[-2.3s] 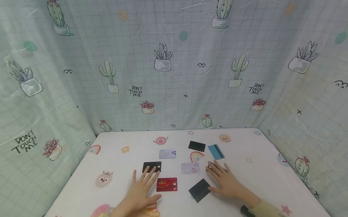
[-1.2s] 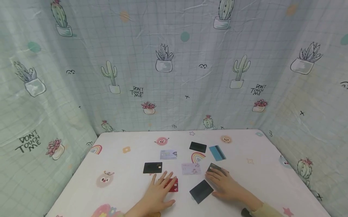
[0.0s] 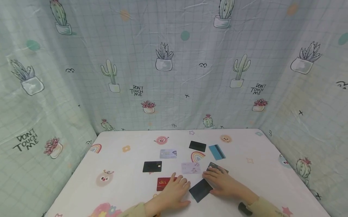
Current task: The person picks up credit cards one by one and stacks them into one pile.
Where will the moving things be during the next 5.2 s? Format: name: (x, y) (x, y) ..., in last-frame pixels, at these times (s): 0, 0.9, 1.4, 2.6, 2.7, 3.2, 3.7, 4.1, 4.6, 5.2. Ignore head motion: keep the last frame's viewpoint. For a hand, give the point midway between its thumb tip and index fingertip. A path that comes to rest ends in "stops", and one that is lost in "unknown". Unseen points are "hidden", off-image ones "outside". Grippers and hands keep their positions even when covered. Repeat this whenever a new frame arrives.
dark gray card: (201, 190) (201, 190) (201, 190) (200, 190) (200, 190) (201, 189) (200, 186) (199, 183) stops
left hand: (190, 194) (193, 194) (195, 197) (194, 194) (194, 194) (194, 194) (194, 189) (192, 186) stops

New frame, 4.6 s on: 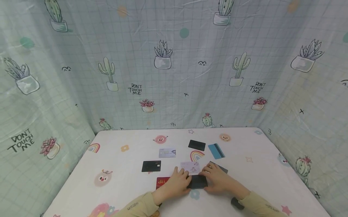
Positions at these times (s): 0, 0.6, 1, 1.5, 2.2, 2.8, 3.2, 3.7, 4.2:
left hand: (190, 185) (189, 185) (188, 185) (188, 186) (188, 185) (189, 184) (189, 184) (186, 183) (184, 181)
right hand: (200, 182) (201, 182) (201, 181) (200, 182) (200, 182) (201, 181) (202, 180) (202, 177) (201, 175)

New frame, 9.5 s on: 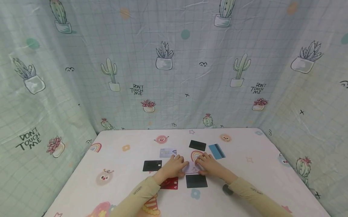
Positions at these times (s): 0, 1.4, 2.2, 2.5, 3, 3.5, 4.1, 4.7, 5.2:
pale lilac patterned card: (191, 168) (195, 172) (196, 175) (197, 176) (197, 178) stops
left hand: (186, 170) (188, 175) (190, 178) (191, 180) (189, 181) stops
right hand: (196, 169) (199, 173) (201, 177) (203, 178) (202, 179) stops

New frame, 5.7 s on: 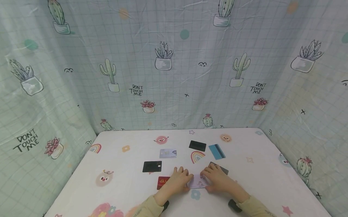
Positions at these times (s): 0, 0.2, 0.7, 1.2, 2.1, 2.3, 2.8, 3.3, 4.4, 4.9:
left hand: (190, 184) (190, 184) (190, 184) (190, 183) (190, 184) (189, 184) (186, 184) (183, 185) (160, 190) (157, 190)
right hand: (202, 183) (202, 183) (202, 183) (202, 183) (202, 181) (200, 181) (197, 180) (194, 180) (182, 185) (176, 185)

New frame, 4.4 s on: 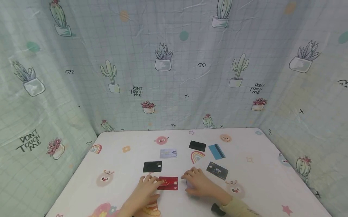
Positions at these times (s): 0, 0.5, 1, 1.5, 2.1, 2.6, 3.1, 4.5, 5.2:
right hand: (182, 185) (177, 185) (172, 186) stops

